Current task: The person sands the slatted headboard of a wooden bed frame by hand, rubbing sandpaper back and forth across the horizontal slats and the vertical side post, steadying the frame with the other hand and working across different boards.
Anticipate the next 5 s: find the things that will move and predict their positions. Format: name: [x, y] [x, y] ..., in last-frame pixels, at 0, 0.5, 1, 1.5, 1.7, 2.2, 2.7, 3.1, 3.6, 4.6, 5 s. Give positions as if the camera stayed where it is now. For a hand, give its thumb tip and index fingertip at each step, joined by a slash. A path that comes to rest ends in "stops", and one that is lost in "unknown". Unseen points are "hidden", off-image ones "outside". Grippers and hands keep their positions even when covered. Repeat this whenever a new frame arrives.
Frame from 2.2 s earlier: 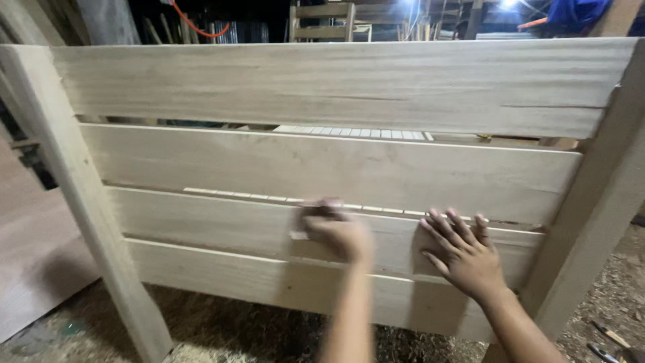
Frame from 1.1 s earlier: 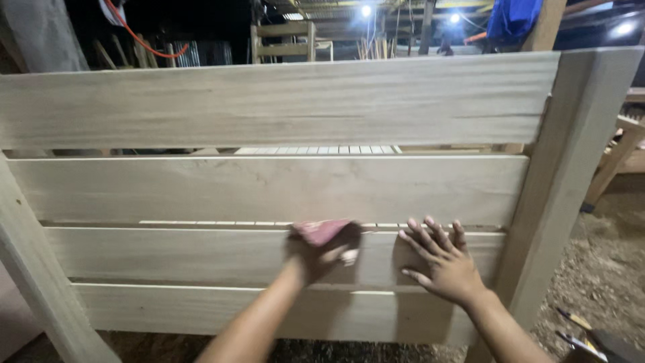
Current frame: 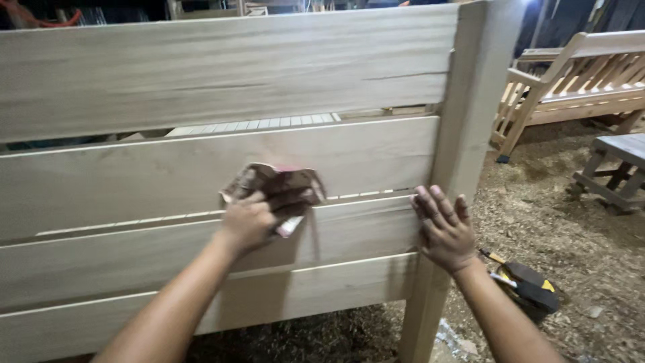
folded maroon sandpaper sheet: [274, 193] [285, 194] [222, 126] [278, 127] [376, 112] [64, 143] [138, 148] outside [70, 100] outside outside
left hand: [285, 222]/[299, 213] [301, 213]/[300, 207] [258, 123]/[247, 100] [318, 153]/[332, 120] [386, 152]/[399, 124] [96, 154]/[83, 136] [168, 162]/[165, 156] [18, 181]/[14, 179] [86, 100]/[51, 74] outside outside
right hand: [424, 222]/[414, 194] [428, 221]/[413, 194] [404, 222]/[417, 185] [391, 171]/[403, 136] [400, 176]/[413, 139] [429, 167]/[444, 136] [275, 167]/[276, 127] [257, 169]/[256, 135] [231, 156]/[225, 110] [205, 144]/[197, 96] [204, 149]/[198, 100]

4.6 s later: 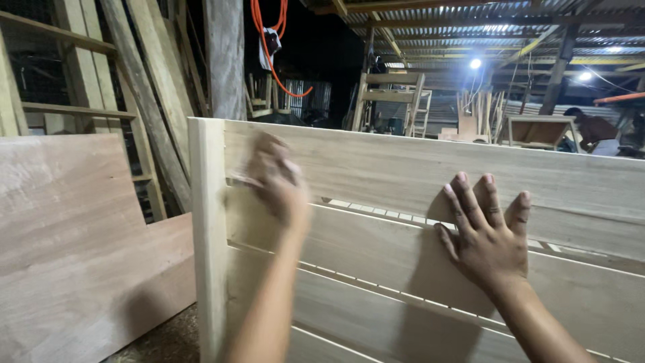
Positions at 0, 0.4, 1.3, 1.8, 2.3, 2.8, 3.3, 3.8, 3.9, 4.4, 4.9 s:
folded maroon sandpaper sheet: [265, 161] [259, 155] [261, 159] [244, 171] [233, 150] [244, 159] [231, 156] [254, 152] [307, 185] [319, 188] [291, 173]
left hand: [283, 158]/[252, 146] [282, 156]/[256, 147] [274, 148]/[257, 133] [255, 131]/[250, 113] [246, 151]/[239, 133] [261, 158]/[260, 154] [261, 158]/[260, 148] [280, 165]/[269, 150] [310, 193]/[302, 171] [297, 170]/[286, 144] [291, 182]/[286, 163]

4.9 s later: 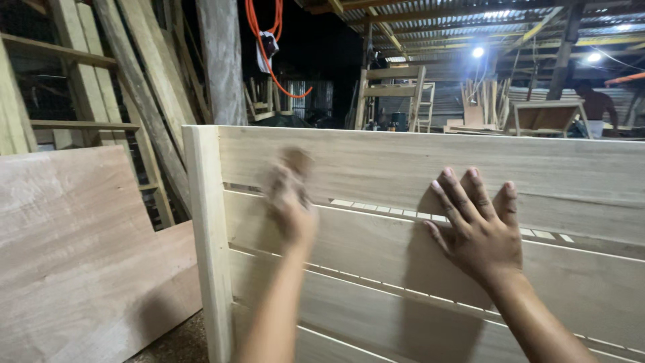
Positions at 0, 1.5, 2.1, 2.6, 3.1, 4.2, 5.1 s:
folded maroon sandpaper sheet: [289, 173] [344, 180] [315, 172] [308, 160] [262, 144] [305, 164] [311, 149]
left hand: [290, 183]/[284, 164] [377, 225]/[361, 178] [316, 167]/[326, 155] [323, 160]/[323, 147] [300, 156]/[292, 149] [317, 167]/[307, 152] [334, 140]/[322, 131]
right hand: [431, 224]/[437, 182] [438, 233]/[437, 193] [429, 213]/[425, 179] stops

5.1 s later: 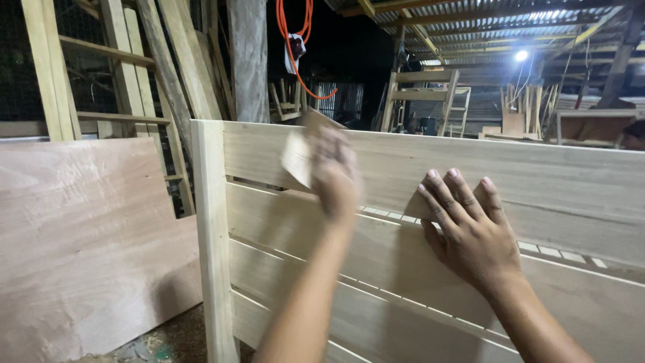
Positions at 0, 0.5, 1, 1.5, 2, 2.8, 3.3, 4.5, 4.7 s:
folded maroon sandpaper sheet: [312, 148] [360, 128] [425, 138] [283, 145] [333, 149] [342, 126] [349, 167] [270, 144] [356, 199]
left hand: [335, 140]/[326, 131] [352, 112]/[349, 125] [442, 148]/[439, 148] [324, 148]/[323, 143] [367, 161]/[356, 144] [380, 157]/[367, 139] [381, 191]/[359, 163] [307, 168]/[301, 163] [323, 190]/[324, 172]
right hand: [428, 221]/[425, 184] [429, 215]/[423, 183] [516, 247]/[514, 203] [515, 246]/[517, 200] [511, 241]/[511, 201] [510, 238]/[512, 198] [498, 241]/[500, 198] [444, 228]/[441, 193] [447, 228]/[441, 194]

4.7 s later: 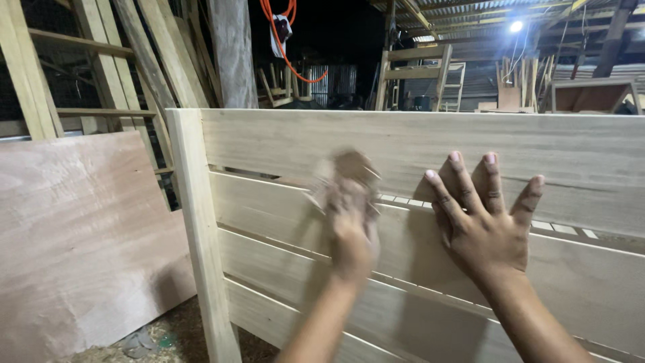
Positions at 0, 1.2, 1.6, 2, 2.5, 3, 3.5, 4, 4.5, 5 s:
folded maroon sandpaper sheet: [345, 182] [295, 167] [301, 165] [476, 259] outside [407, 135] [410, 167] [432, 173] [552, 185] [460, 157]
left hand: [310, 175]/[311, 156] [332, 178]/[325, 159] [336, 182]/[325, 174] [454, 253]/[457, 246] [386, 169]/[360, 145] [361, 180]/[337, 160] [361, 192]/[344, 169] [364, 193]/[345, 168] [359, 192]/[341, 168] [397, 201]/[374, 176]
right hand: [435, 206]/[428, 172] [463, 220]/[458, 184] [489, 232]/[491, 196] [543, 266]/[507, 230] [564, 223]/[566, 196] [405, 184]/[379, 154] [398, 185]/[372, 153] [409, 191]/[385, 157] [506, 214]/[494, 171] [448, 192]/[425, 158]

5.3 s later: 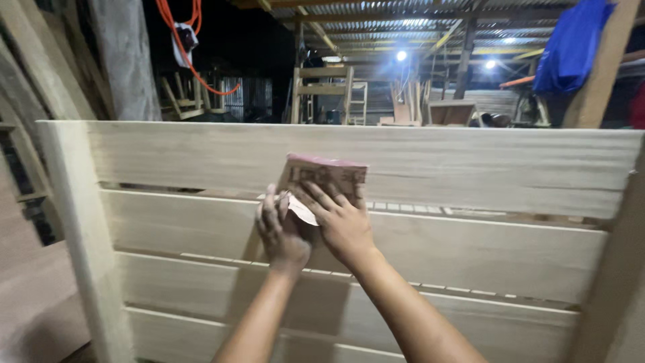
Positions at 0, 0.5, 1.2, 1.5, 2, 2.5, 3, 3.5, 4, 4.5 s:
folded maroon sandpaper sheet: [324, 186] [363, 169] [471, 138] [537, 137] [584, 139] [563, 95] [543, 154] [550, 122] [543, 141] [523, 181]
left hand: [303, 215]/[284, 190] [339, 205]/[317, 181] [359, 223]/[341, 196] [409, 218]/[401, 187] [433, 219]/[429, 188] [421, 222]/[417, 194] [416, 221]/[412, 195] [417, 224]/[412, 199] [422, 222]/[416, 196] [456, 196]/[462, 168]
right hand: [324, 209]/[307, 185] [366, 197]/[361, 159] [451, 197]/[438, 153] [503, 184]/[489, 151] [553, 189]/[546, 157] [566, 148]/[540, 109] [539, 188]/[554, 149] [537, 183]/[560, 146] [538, 183]/[554, 148] [540, 203]/[540, 165]

